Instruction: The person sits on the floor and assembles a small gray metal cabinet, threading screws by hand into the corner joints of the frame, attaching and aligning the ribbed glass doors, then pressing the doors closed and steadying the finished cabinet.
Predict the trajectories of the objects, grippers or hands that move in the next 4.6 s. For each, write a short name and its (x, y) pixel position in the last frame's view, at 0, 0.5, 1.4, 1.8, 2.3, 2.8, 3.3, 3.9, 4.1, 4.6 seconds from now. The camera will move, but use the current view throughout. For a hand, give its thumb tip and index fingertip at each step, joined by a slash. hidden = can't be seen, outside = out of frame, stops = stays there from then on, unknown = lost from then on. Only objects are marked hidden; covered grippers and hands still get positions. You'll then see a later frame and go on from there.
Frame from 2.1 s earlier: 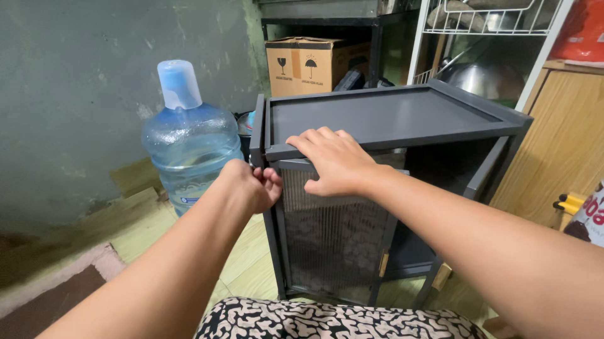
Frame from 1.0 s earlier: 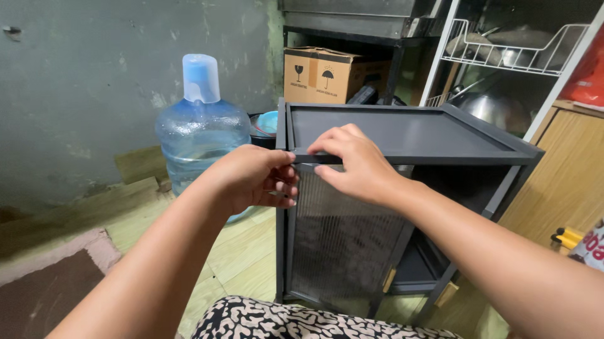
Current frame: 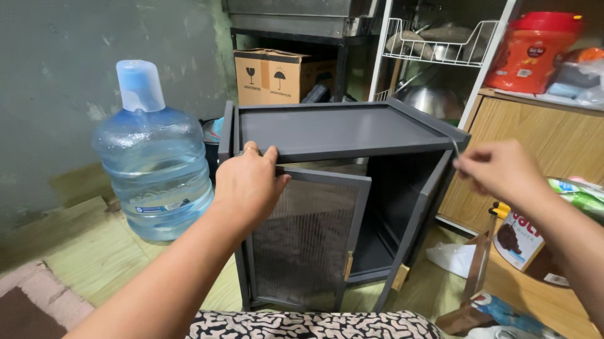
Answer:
gray metal cabinet: (340, 198) (333, 195) (318, 181) (317, 180) (315, 184) (319, 186) (319, 181) stops
ribbed glass cabinet door: (302, 240) (298, 234) (274, 214) (273, 212) (273, 216) (269, 218) (271, 209) (272, 203) stops
ribbed glass cabinet door: (415, 231) (415, 231) (415, 231) (415, 231) (378, 222) (361, 214) (357, 205) (358, 201) stops
small metal hex key: (456, 148) (456, 149) (352, 127) stops
left hand: (287, 178)/(270, 155) (287, 176)/(263, 141) (252, 175)/(242, 131) (253, 175)/(240, 131) (258, 174)/(239, 131) (293, 175)/(285, 128) (309, 169)/(296, 134) (305, 161)/(295, 135) (306, 162)/(297, 133) (300, 168)/(298, 131)
right hand: (460, 162)/(461, 169) (461, 162)/(464, 163) (361, 135)/(368, 134) (362, 130)/(372, 132) (401, 164)/(385, 155) (367, 169)/(368, 155) (358, 159)/(364, 150) (357, 156)/(363, 149) stops

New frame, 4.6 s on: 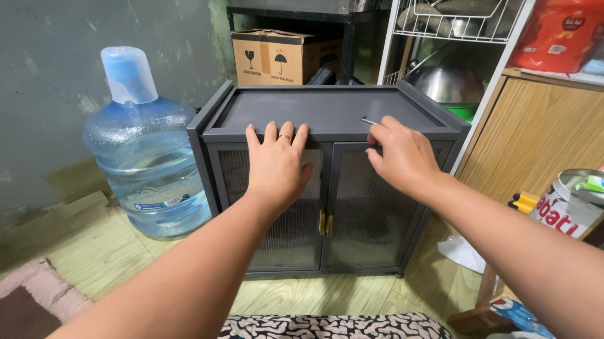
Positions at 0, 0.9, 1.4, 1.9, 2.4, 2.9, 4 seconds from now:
gray metal cabinet: (327, 179) (325, 182) (316, 176) (315, 174) (313, 174) (315, 175) (318, 182)
left hand: (306, 168)/(302, 127) (250, 150)/(199, 126) (241, 139)/(194, 117) (239, 135)/(196, 115) (239, 137)/(198, 113) (238, 150)/(198, 115) (272, 234)/(251, 205)
right hand: (372, 151)/(376, 144) (406, 166)/(436, 129) (404, 163)/(424, 129) (431, 141)/(426, 131) (428, 135)/(422, 126) (430, 140)/(423, 129) (369, 234)/(384, 201)

